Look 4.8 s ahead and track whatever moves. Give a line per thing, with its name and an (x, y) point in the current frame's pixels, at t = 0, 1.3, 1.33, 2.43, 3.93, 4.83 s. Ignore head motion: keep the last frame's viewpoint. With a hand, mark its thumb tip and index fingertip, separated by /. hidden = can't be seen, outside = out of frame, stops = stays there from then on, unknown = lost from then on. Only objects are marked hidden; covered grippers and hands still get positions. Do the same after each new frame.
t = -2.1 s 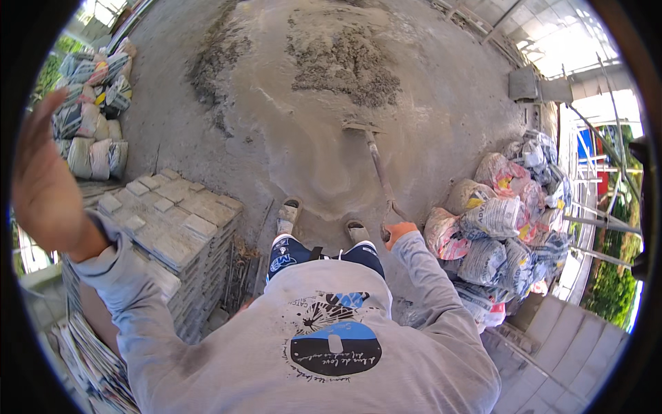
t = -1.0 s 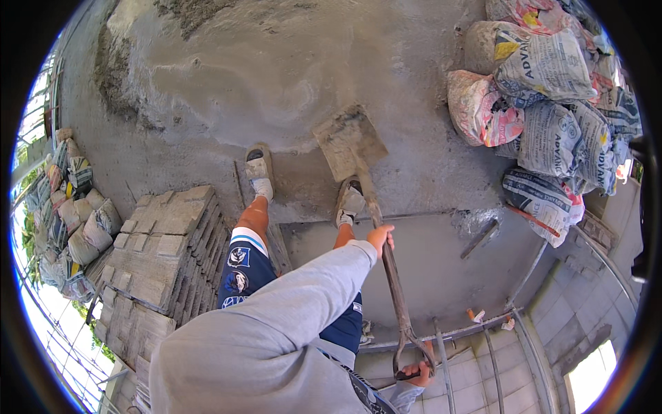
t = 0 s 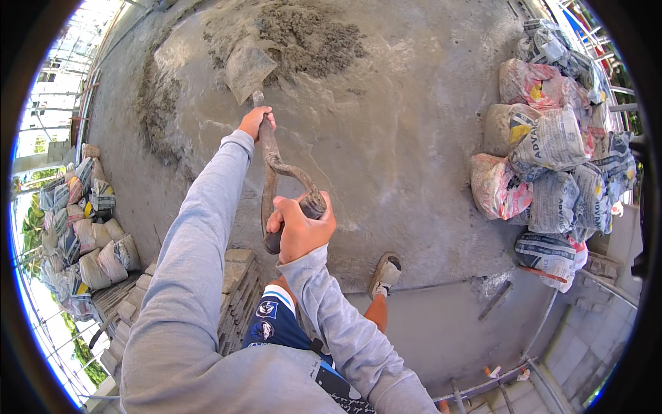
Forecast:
muddy metal shovel with D-handle: (265, 120) (265, 195) (264, 190) (345, 262) (360, 279) (359, 278)
left hand: (272, 109)/(271, 113) (277, 187)/(277, 190) (267, 175)/(266, 178) (363, 261)/(359, 262) (389, 285)/(385, 289) (378, 280)/(376, 287)
right hand: (293, 208)/(305, 212) (338, 299)/(338, 305) (331, 282)/(330, 290) (421, 327)/(417, 329) (420, 341)/(418, 343) (437, 350)/(438, 350)

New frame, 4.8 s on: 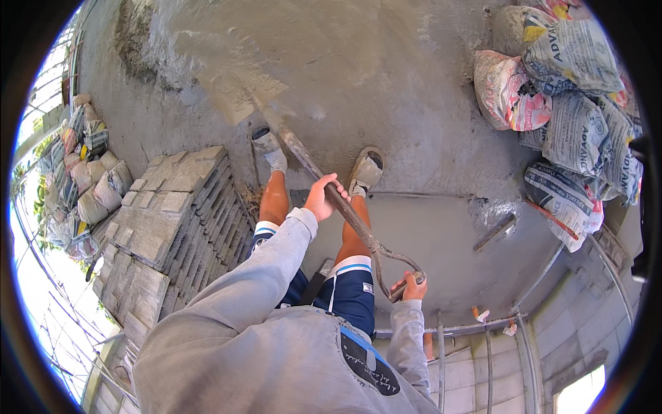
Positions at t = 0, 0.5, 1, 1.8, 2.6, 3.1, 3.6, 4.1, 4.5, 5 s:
muddy metal shovel with D-handle: (310, 166) (397, 223) (229, 111) (231, 112) (398, 183) outside (308, 33) (363, 116) (424, 189) outside
left hand: (332, 170)/(331, 179) (413, 228)/(410, 233) (254, 108)/(254, 112) (259, 104)/(256, 112) (412, 193)/(410, 197) outside (320, 39)/(314, 45) (369, 99)/(361, 104) (431, 202)/(430, 203) outside
right hand: (407, 274)/(409, 274) (456, 352)/(460, 354) (277, 212)/(288, 212) (313, 251)/(327, 249) (434, 323)/(434, 325) (247, 111)/(258, 96) (319, 211)/(322, 194) (367, 279)/(376, 280) (435, 339)/(437, 342) outside

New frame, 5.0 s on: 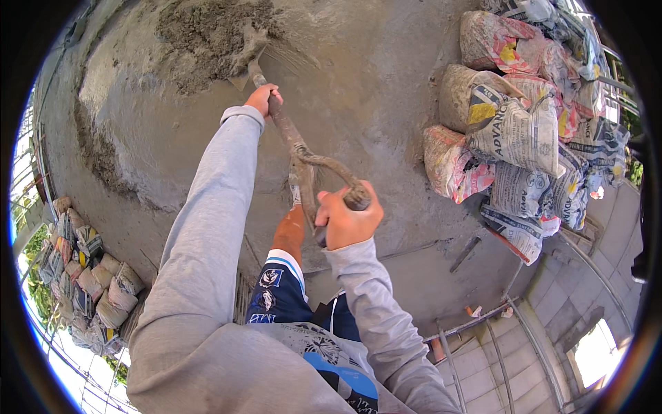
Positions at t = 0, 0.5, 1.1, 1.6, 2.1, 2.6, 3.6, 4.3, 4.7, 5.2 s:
muddy metal shovel with D-handle: (273, 103) (280, 88) (431, 124) (269, 9) (200, 41) outside (223, 57) (335, 14) (377, 8) (404, 10)
left hand: (279, 88)/(276, 92) (283, 86)/(276, 92) (438, 124)/(436, 127) (281, 16)/(278, 19) (216, 55)/(212, 58) (320, 15)/(323, 21) (226, 60)/(225, 69) (331, 24)/(329, 28) (384, 15)/(382, 22) (408, 9)/(409, 10)
right hand: (332, 202)/(345, 202) (375, 253)/(386, 250) (533, 245)/(533, 247) (414, 14)/(422, 13) (315, 91)/(322, 83) (525, 88)/(526, 78) (396, 98)/(403, 88) (451, 72)/(449, 64) (529, 107)/(531, 109) (548, 33)/(554, 38)

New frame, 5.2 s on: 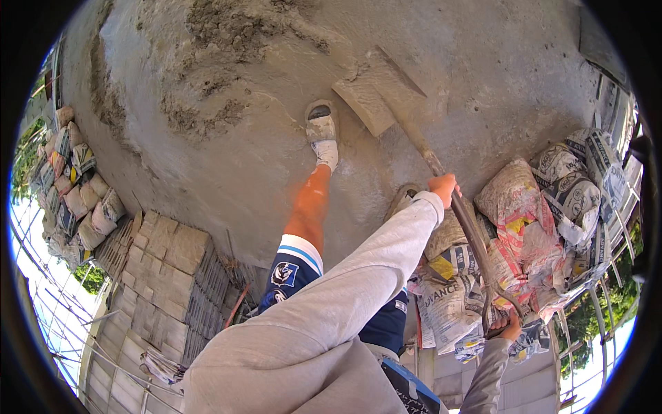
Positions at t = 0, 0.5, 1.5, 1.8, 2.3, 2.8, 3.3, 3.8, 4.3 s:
muddy metal shovel with D-handle: (443, 178) (246, 62) (425, 139) (474, 197) (284, 91) (171, 131) outside outside hidden
left hand: (450, 170)/(449, 173) (263, 50)/(258, 59) (423, 117)/(420, 128) (481, 185)/(480, 191) (302, 79)/(299, 83) (189, 105)/(187, 118) outside outside outside
right hand: (514, 307)/(510, 316) (401, 242)/(409, 247) (510, 281)/(514, 278) (544, 322)/(543, 324) (446, 195)/(445, 205) (373, 267)/(385, 279) (552, 191)/(556, 189) unknown

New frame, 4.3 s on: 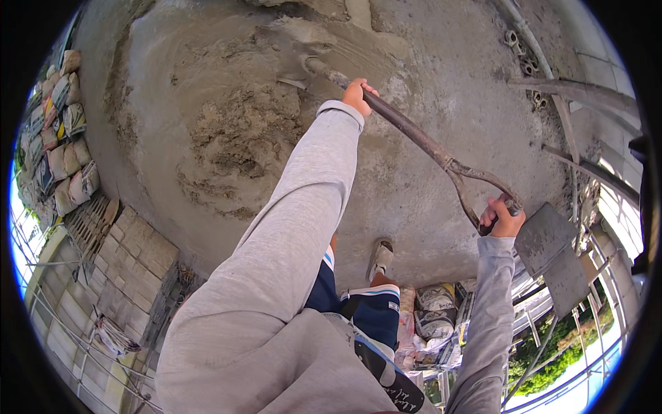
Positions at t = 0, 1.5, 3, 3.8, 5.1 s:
muddy metal shovel with D-handle: (367, 97) (496, 143) (381, 99) (503, 172) (501, 154)
left hand: (369, 81)/(366, 87) (499, 134)/(499, 137) (412, 104)/(409, 110) (517, 174)/(517, 178) (514, 153)/(516, 157)
right hand: (498, 205)/(502, 207) (581, 246)/(581, 255) (492, 215)/(495, 206) (580, 276)/(579, 280) (605, 237)/(605, 239)

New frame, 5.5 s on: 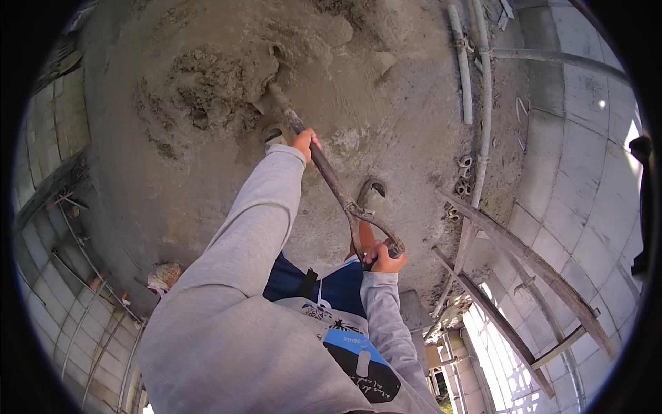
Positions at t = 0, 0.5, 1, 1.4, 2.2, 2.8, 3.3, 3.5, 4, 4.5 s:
muddy metal shovel with D-handle: (308, 142) (252, 148) (385, 142) (445, 173) (267, 42) (165, 127) (180, 229) (197, 198) (183, 252) (147, 264)
left hand: (318, 135)/(316, 138) (260, 135)/(255, 143) (375, 127)/(369, 131) (440, 164)/(436, 168) (271, 41)/(267, 48) (207, 159)/(227, 153) (311, 348)/(313, 340) outside outside (221, 347)/(213, 336)
right hand: (387, 247)/(389, 251) (336, 273)/(340, 271) (403, 268)/(409, 265) (468, 304)/(467, 304) (443, 134)/(451, 130) (267, 208)/(251, 205) (293, 264)/(270, 255) (287, 217)/(265, 206) (232, 269)/(217, 251) (173, 288)/(163, 263)

